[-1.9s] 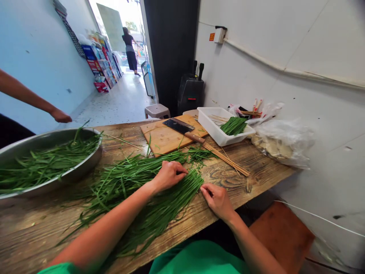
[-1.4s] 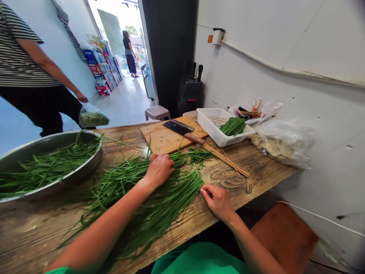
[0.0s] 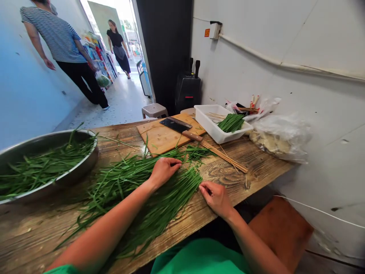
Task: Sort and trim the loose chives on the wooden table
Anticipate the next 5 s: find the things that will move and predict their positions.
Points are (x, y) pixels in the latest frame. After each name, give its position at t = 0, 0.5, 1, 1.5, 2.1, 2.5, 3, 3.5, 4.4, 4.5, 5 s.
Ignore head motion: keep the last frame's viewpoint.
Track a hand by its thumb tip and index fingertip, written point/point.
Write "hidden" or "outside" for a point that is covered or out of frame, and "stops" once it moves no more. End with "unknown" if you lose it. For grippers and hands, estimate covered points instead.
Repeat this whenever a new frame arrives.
bunch of green chives on a bamboo skewer: (169, 201) (169, 200) (169, 202) (168, 202) (167, 201) (168, 201) (169, 203) (166, 202) (170, 203) (172, 202) (184, 184)
left hand: (181, 164)/(183, 164) (181, 164)/(182, 166) (180, 165)/(183, 165) (181, 166)/(184, 167) (173, 166)/(171, 166) (174, 162)/(173, 165) (180, 165)/(182, 169) (180, 166)/(183, 170) (182, 177)/(186, 177) (182, 176)/(186, 177) (183, 169)/(188, 170)

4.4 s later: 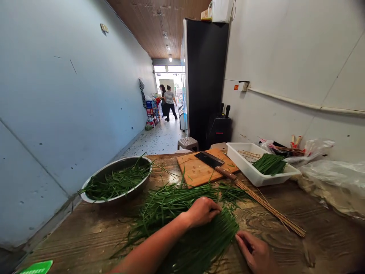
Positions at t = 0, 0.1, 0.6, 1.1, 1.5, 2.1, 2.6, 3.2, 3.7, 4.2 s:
bunch of green chives on a bamboo skewer: (206, 243) (209, 242) (222, 223) (209, 233) (209, 235) (209, 239) (229, 168) (224, 167) (227, 233) (226, 232)
left hand: (220, 213)/(224, 216) (220, 213)/(224, 216) (222, 205)/(226, 208) (223, 206)/(226, 205) (223, 204)/(224, 206) (221, 221)/(223, 198) (181, 225)/(182, 229) (165, 218)/(166, 219) (200, 214)/(196, 217) (201, 201)/(199, 202)
right hand: (239, 240)/(235, 242) (239, 239)/(236, 241) (239, 232)/(237, 232) (243, 233)/(238, 234) (245, 234)/(239, 232) (246, 238)/(240, 233) (264, 170)/(260, 167) (269, 176)/(261, 172) (266, 240)/(261, 236) (266, 241)/(260, 236)

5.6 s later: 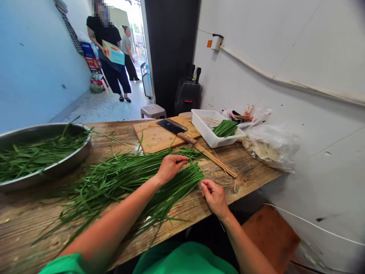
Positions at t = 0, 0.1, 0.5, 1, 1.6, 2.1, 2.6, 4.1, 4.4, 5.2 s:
left hand: (187, 162)/(190, 160) (188, 165)/(192, 163) (169, 162)/(170, 163) (152, 171)/(152, 173) (187, 160)/(188, 160) (188, 160)/(188, 161) (184, 166)/(188, 165) (184, 162)/(185, 162) (185, 160)/(186, 163) (188, 161)/(189, 166)

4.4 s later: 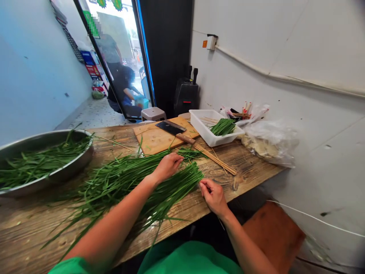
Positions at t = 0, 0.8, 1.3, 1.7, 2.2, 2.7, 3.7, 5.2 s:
left hand: (183, 160)/(185, 162) (187, 160)/(187, 166) (186, 161)/(187, 167) (185, 168)/(190, 167) (157, 176)/(157, 177) (178, 165)/(178, 166) (186, 160)/(186, 160) (153, 169)/(153, 171)

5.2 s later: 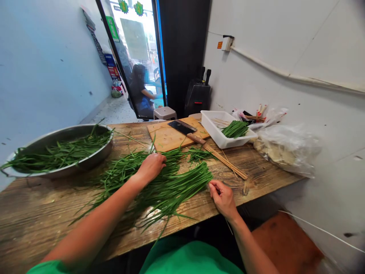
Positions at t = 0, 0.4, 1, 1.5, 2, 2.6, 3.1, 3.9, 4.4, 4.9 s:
bunch of green chives on a bamboo skewer: (181, 187) (182, 187) (183, 185) (184, 184) (184, 184) (184, 184) (183, 185) (231, 140) (174, 198) (173, 200)
left hand: (165, 165)/(164, 166) (164, 165)/(163, 167) (192, 157)/(193, 157) (197, 158)/(195, 160) (196, 158)/(197, 159) (197, 158)/(198, 160) (188, 165)/(189, 162) (156, 175)/(158, 177) (147, 183)/(152, 176) (166, 168)/(163, 169)
right hand: (211, 186)/(208, 187) (211, 186)/(208, 187) (211, 185)/(208, 186) (211, 185)/(208, 186) (211, 185)/(208, 186) (211, 184)/(208, 185) (212, 185)/(208, 186) (252, 162)/(251, 157) (211, 189)/(208, 191) (206, 190)/(204, 190)

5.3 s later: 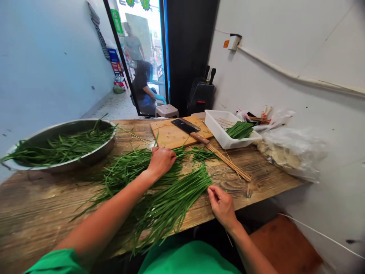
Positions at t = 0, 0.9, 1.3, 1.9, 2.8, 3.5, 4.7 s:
left hand: (177, 158)/(176, 161) (193, 164)/(196, 163) (192, 164)/(196, 162) (192, 165)/(197, 163) (169, 165)/(170, 166) (194, 163)/(197, 162) (188, 156)/(189, 157)

